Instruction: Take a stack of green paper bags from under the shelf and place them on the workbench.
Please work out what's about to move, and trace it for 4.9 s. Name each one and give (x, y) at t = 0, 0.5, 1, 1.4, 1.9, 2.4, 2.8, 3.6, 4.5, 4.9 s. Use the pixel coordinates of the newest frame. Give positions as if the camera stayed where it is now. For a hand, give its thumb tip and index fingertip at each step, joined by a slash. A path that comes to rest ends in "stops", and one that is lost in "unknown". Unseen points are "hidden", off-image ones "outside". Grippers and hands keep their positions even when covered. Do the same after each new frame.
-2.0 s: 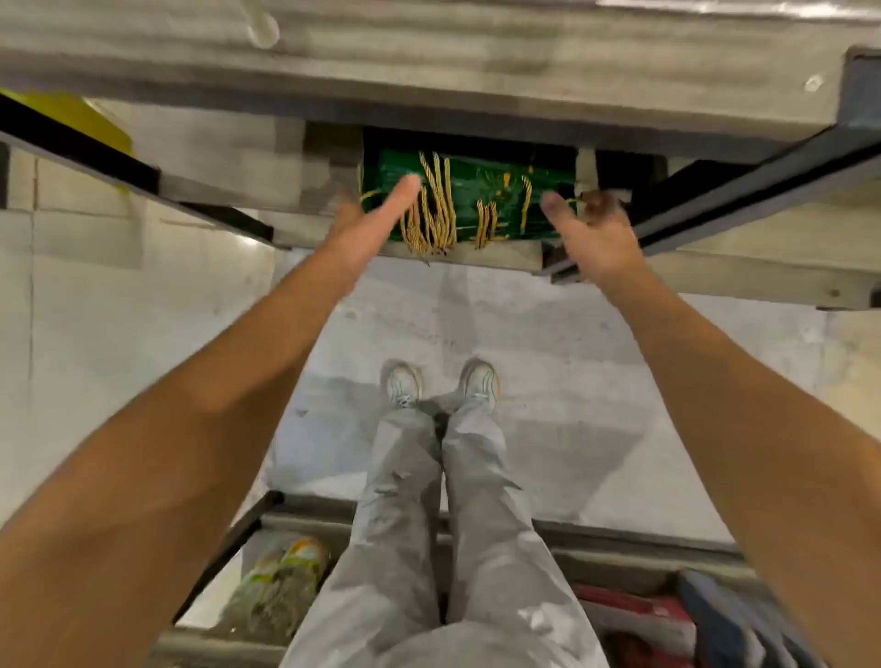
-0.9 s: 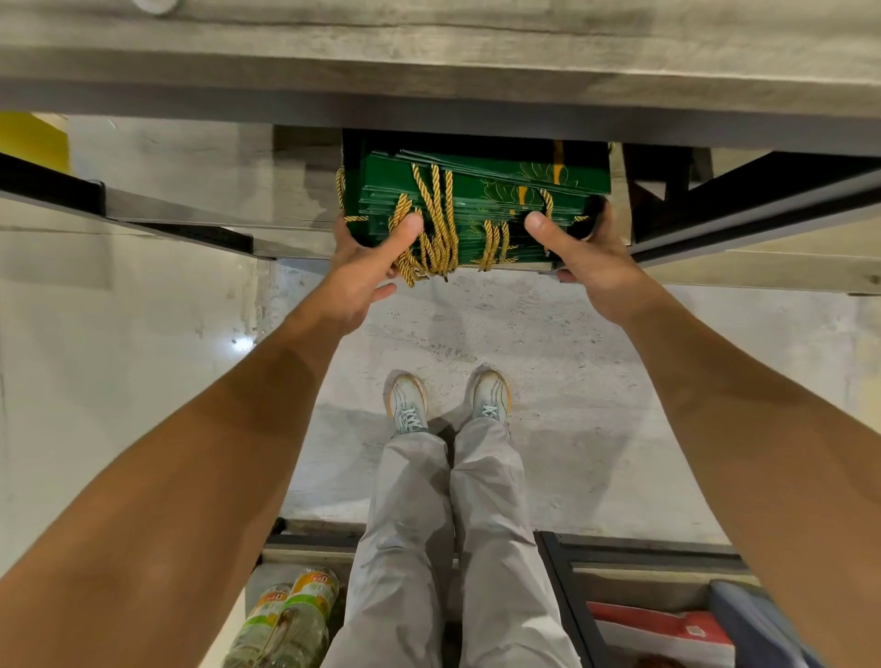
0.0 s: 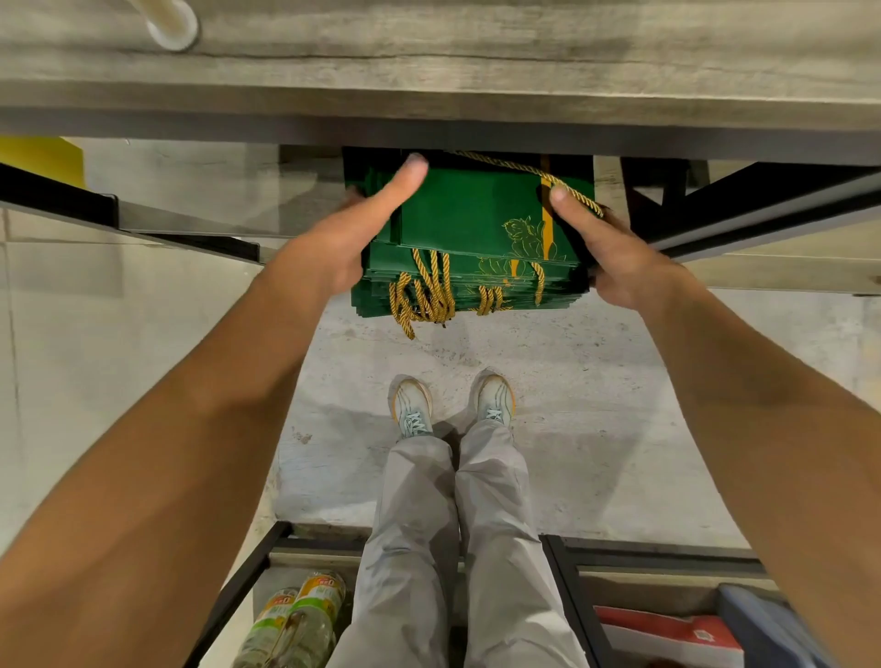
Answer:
stack of green paper bags: (471, 241) (470, 240) (465, 257) (469, 256) (464, 270) (436, 354) (286, 430) outside outside outside
green paper bag with gold rope handles: (485, 207) (483, 214) (484, 236) (484, 241) (474, 254) (434, 343) (191, 464) outside outside hidden
left hand: (433, 149)/(382, 186) (411, 174)/(387, 203) (444, 163)/(388, 190) (438, 190)/(396, 213) (407, 222)/(382, 243) (361, 352)/(366, 354) (47, 552)/(166, 500) unknown
right hand: (549, 180)/(556, 195) (527, 193)/(559, 211) (516, 258)/(543, 232) (541, 195)/(536, 216) (518, 219)/(561, 234) (480, 319)/(510, 314) (239, 403)/(278, 388) unknown

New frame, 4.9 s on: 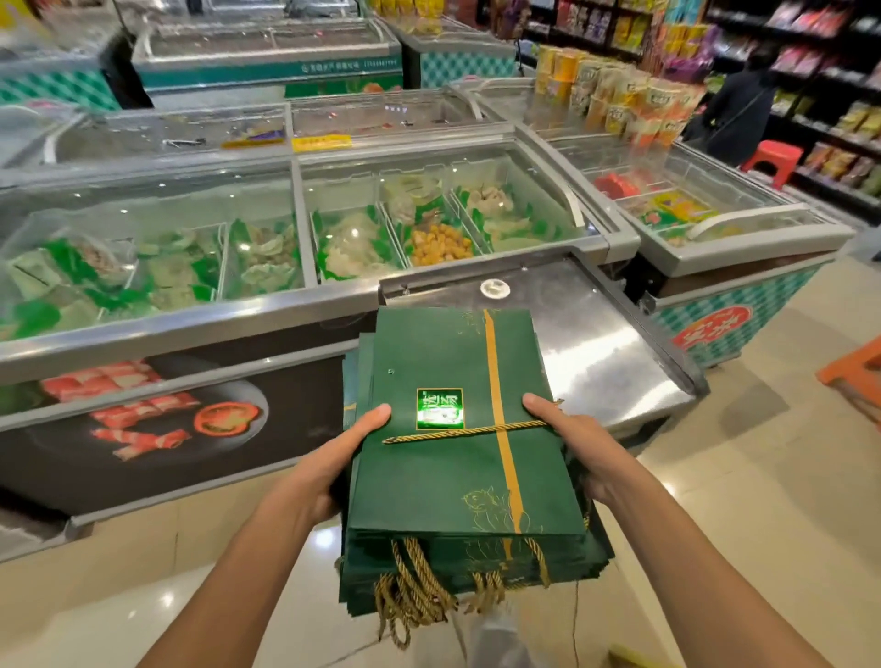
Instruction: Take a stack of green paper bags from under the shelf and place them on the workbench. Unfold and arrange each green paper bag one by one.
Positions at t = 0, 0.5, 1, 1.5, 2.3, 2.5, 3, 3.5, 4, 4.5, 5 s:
stack of green paper bags: (461, 466) (473, 345) (471, 340) (488, 333) (501, 373) stops
green paper bag with gold rope handles: (463, 420) (471, 314) (468, 305) (479, 288) (499, 293) (511, 305) (567, 317) (640, 373) (631, 377) (639, 394) (630, 392)
left hand: (395, 406)/(404, 430) (429, 308)/(431, 333) (434, 293)/(419, 325) (457, 277)/(444, 262) (525, 308)/(501, 307) (547, 312)/(518, 308) (603, 342)/(582, 327) (648, 411)/(647, 396) (642, 422)/(645, 405) (625, 404)/(631, 394) (589, 385)/(586, 376)
right hand: (521, 396)/(517, 422) (508, 293)/(507, 319) (499, 290)/(505, 318) (534, 288)/(529, 286) (560, 308)/(552, 316) (548, 295)/(545, 313) (596, 314)/(587, 310) (670, 368)/(664, 367) (663, 348)/(665, 357) (618, 360)/(608, 358) (614, 360)/(606, 360)

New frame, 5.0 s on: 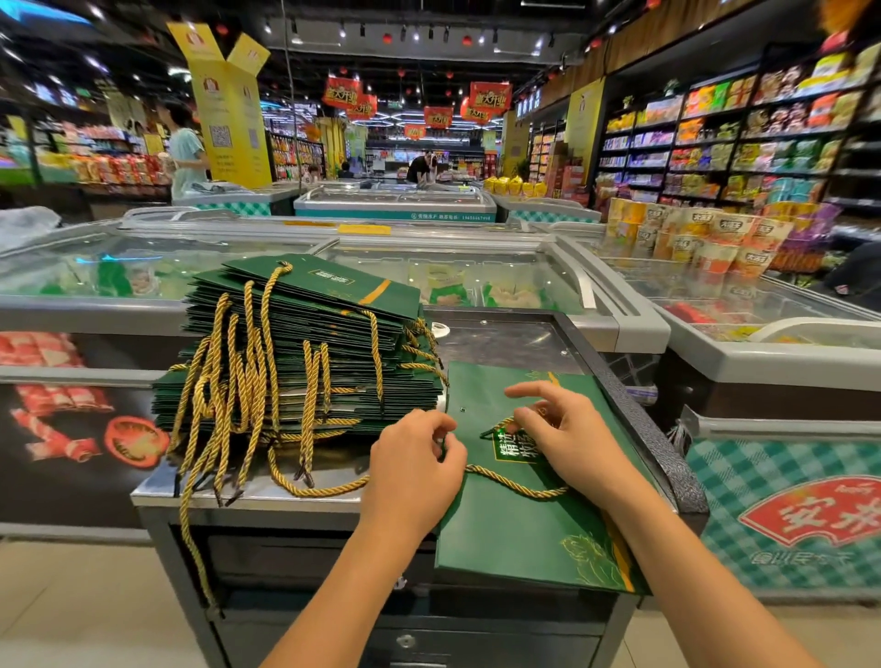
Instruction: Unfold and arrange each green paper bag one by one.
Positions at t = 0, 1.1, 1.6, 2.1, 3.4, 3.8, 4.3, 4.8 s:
green paper bag with gold rope handles: (537, 471) (545, 478) (543, 484) (545, 483) (555, 482) (552, 473) stops
left hand: (451, 430)/(458, 418) (450, 441)/(453, 416) (454, 437)/(449, 413) (475, 433)/(482, 399) (471, 416)/(477, 388) (482, 391)/(483, 392) (445, 400)/(441, 415) (466, 441)/(449, 447)
right hand: (519, 408)/(503, 402) (510, 424)/(504, 422) (481, 401)/(476, 405) (490, 396)/(481, 392) (492, 382)/(489, 384) (492, 383)/(490, 383) (486, 384)/(487, 385) (501, 436)/(496, 414)

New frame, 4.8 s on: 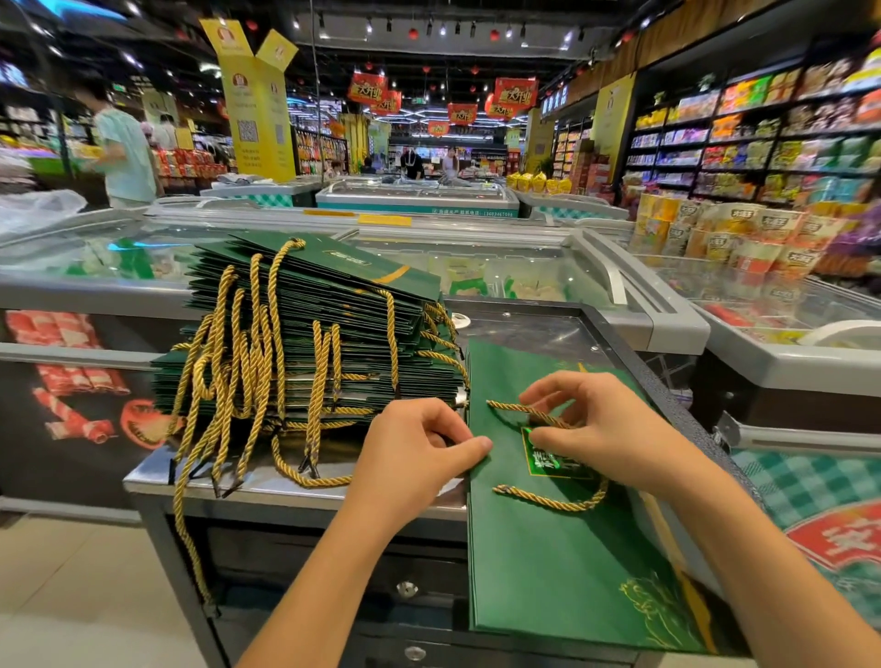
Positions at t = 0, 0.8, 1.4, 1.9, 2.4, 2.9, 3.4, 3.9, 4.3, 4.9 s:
green paper bag with gold rope handles: (585, 482) (586, 481) (576, 403) (664, 236) (723, 322) (580, 447) (565, 472) stops
left hand: (489, 439)/(470, 445) (490, 435)/(469, 408) (464, 356)/(461, 326) (479, 265)/(485, 260) (504, 312)/(525, 312) (478, 420)/(467, 387) (487, 438)/(466, 409) stops
right hand: (528, 435)/(523, 411) (582, 384)/(584, 386) (665, 362)/(682, 339) (844, 260)/(825, 264) (857, 347)/(831, 362) (680, 446)/(669, 438) (495, 401)/(478, 357) (483, 400)/(478, 393) (501, 395)/(514, 402) (524, 421)/(521, 389)

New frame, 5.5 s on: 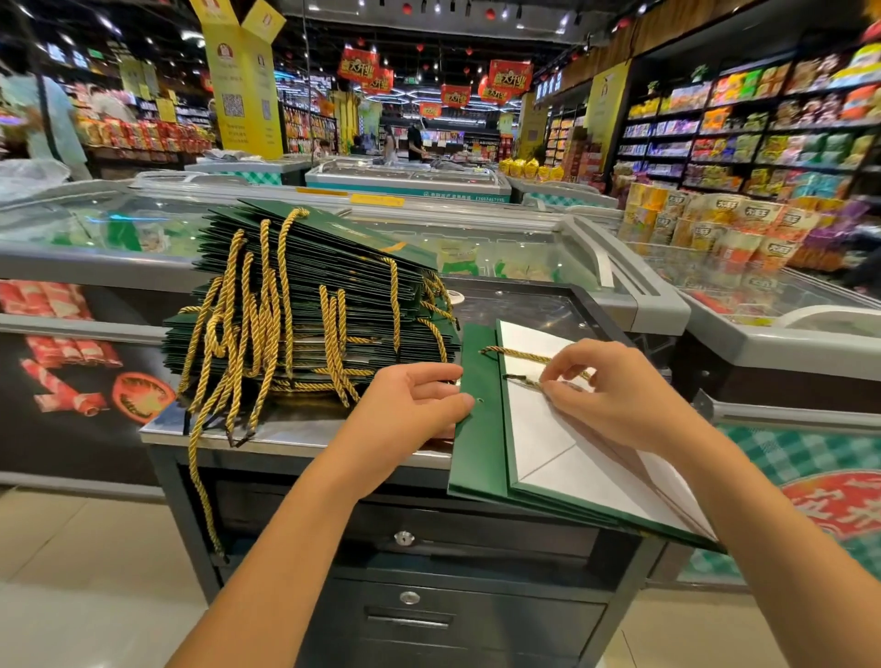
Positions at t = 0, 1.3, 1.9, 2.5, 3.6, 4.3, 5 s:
green paper bag with gold rope handles: (562, 427) (547, 426) (541, 430) (536, 432) (545, 418) (557, 419) (608, 424)
left hand: (466, 404)/(463, 373) (481, 406)/(488, 370) (495, 407)/(495, 378) (492, 401)/(498, 373) (481, 414)/(482, 371) (480, 413)/(475, 374) (472, 383)/(476, 381)
right hand: (547, 386)/(542, 383) (514, 393)/(503, 384) (517, 391)/(515, 379) (506, 393)/(488, 367) (528, 380)/(517, 347) (566, 385)/(558, 386) (585, 371)/(578, 364)

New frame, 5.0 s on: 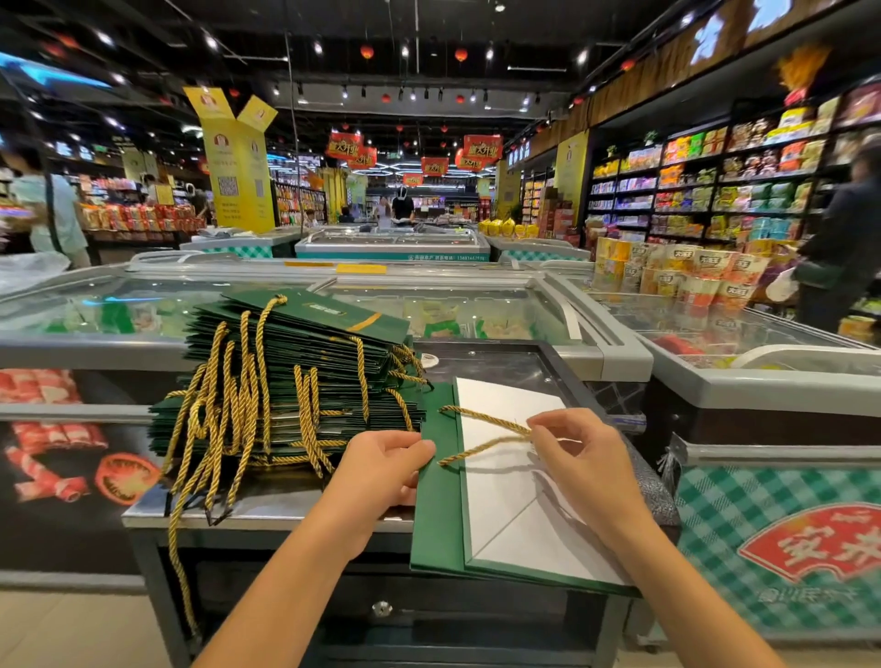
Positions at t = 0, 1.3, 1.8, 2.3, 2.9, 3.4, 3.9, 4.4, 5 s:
green paper bag with gold rope handles: (520, 482) (569, 300) (535, 362) (512, 367) (497, 371) (471, 365) stops
green paper bag with gold rope handles: (319, 313) (319, 313) (319, 313) (319, 313) (319, 313) (319, 313) (327, 314) (450, 321) (530, 420)
left hand: (433, 447)/(438, 444) (430, 322)/(446, 328) (452, 379)/(450, 355) (453, 398)/(460, 396) (479, 390)/(462, 379) (469, 334)/(473, 334) (255, 291)/(226, 298) (352, 330)/(347, 323) (450, 459)/(443, 456)
right hand: (536, 428)/(529, 422) (678, 311)/(640, 320) (592, 388)/(588, 372) (554, 394)/(563, 399) (510, 401)/(511, 386) (471, 340)/(469, 358) (388, 325)/(393, 349) (525, 345)/(523, 346) (607, 454)/(614, 434)

